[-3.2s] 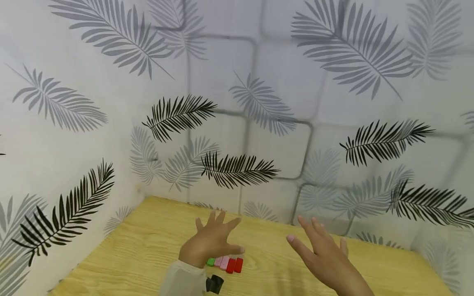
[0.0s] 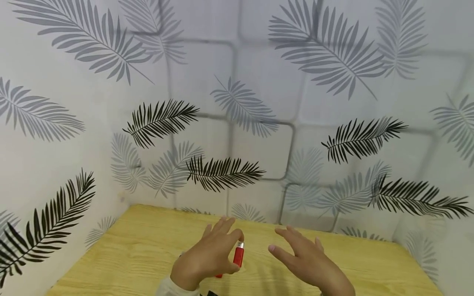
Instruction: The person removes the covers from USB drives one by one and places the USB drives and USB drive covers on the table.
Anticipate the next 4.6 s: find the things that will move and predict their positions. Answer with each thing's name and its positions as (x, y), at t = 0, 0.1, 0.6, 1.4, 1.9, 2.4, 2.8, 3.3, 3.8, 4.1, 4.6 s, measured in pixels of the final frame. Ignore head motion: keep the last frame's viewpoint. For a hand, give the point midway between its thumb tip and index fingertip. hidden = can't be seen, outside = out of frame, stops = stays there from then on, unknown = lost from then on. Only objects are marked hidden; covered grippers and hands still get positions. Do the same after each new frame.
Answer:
red USB drive: (238, 256) (239, 256) (248, 261) (261, 260) (254, 251) (258, 240) stops
clear USB drive cover: (241, 245) (242, 245) (252, 249) (268, 245) hidden hidden hidden hidden hidden hidden hidden
left hand: (242, 249) (243, 250) (252, 253) (268, 253) (264, 242) (267, 229) (266, 232) stops
right hand: (269, 231) (268, 234) (261, 239) (256, 244) (257, 238) (260, 228) (254, 226) stops

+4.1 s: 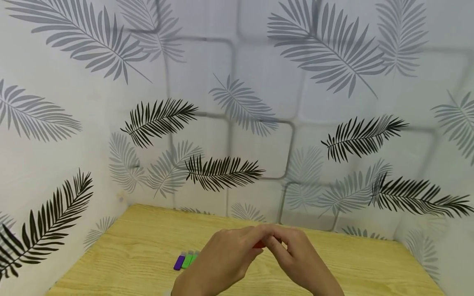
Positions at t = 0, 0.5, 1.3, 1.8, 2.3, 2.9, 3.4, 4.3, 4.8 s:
red USB drive: (258, 245) (258, 245) (256, 247) (252, 245) outside stops
clear USB drive cover: hidden hidden hidden (266, 239) (273, 231) (302, 231) (334, 246) (337, 278) (336, 279)
left hand: (268, 233) (267, 235) (264, 237) (257, 238) (258, 245) (255, 245) (246, 238) (223, 244) (224, 255)
right hand: (256, 228) (255, 227) (257, 234) (263, 235) (267, 226) (295, 225) (325, 236) (333, 267) (332, 269)

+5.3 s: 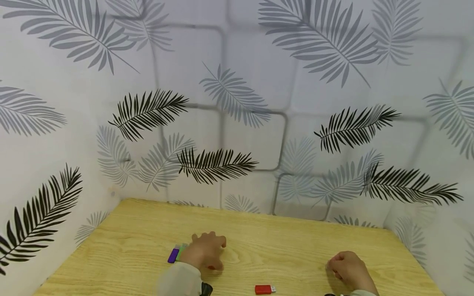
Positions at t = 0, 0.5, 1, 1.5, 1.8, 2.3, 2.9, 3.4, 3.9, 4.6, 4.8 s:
red USB drive: (263, 289) (266, 288) (245, 265) (234, 263) (228, 263) stops
red USB drive: (214, 262) (214, 262) (214, 262) (214, 262) (214, 262) (216, 260) (212, 246) (212, 232) (242, 243) (250, 248) (252, 240)
clear USB drive cover: (216, 252) (216, 252) hidden hidden hidden hidden (212, 237) (213, 221) (245, 232) (259, 238) (264, 235)
left hand: (228, 250) (260, 276) (242, 261) (226, 254) (225, 248) (217, 253) (217, 239) (218, 224) (246, 234) (254, 236) (256, 230)
right hand: (324, 256) (324, 254) (325, 252) (325, 252) (325, 252) (325, 252) (324, 244) (311, 226) (270, 224) (254, 234) (257, 232)

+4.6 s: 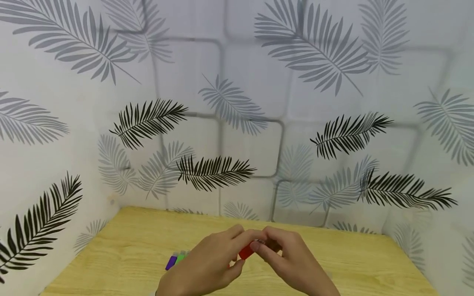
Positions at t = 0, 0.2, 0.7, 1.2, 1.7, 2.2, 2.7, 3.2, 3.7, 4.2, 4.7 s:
red USB drive: (247, 251) (248, 243) (249, 238) (247, 241) (251, 247) stops
left hand: (252, 240) (254, 235) (253, 234) (255, 236) (260, 242) stops
right hand: (252, 239) (255, 237) (259, 240) (257, 238) (262, 245) (264, 242) (263, 241) (262, 241) (264, 241) (263, 242) (261, 235)

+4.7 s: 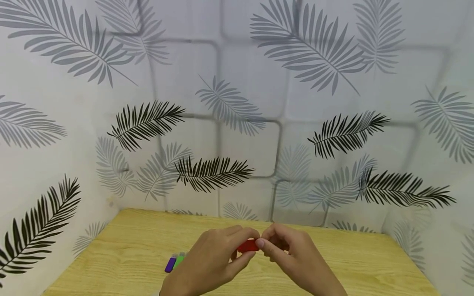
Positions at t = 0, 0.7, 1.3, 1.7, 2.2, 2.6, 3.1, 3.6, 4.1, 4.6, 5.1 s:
red USB drive: (248, 246) (244, 240) (237, 239) (232, 231) (222, 242) (220, 248) (215, 256) (211, 269) stops
clear USB drive cover: hidden (259, 240) (259, 238) (286, 236) (313, 240) (320, 251) (321, 259) (316, 263) (318, 265) (329, 274) (326, 283)
left hand: (257, 239) (252, 238) (245, 236) (238, 229) (229, 234) (226, 238) (220, 244) (218, 254) stops
right hand: (258, 236) (256, 234) (256, 231) (282, 229) (307, 234) (313, 243) (315, 250) (312, 253) (313, 256) (324, 263) (325, 275)

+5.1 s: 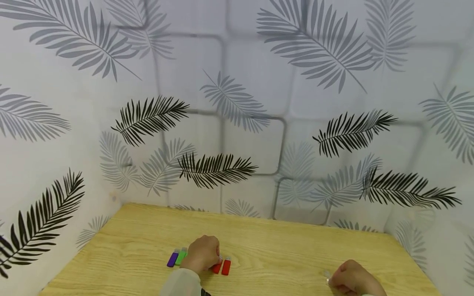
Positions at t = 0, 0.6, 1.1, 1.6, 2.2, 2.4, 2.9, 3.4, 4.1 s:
pink USB drive: hidden (206, 264) (207, 261) (209, 255) (212, 242) (218, 236) (232, 238) (243, 241) (257, 252)
left hand: (222, 251) (213, 244) (212, 253) (213, 249) (218, 236) (222, 229) (237, 228) (248, 231) (264, 240)
right hand: (326, 273) (328, 270) (326, 262) (323, 260) (318, 251) (316, 246) (301, 238) (288, 240) (267, 238)

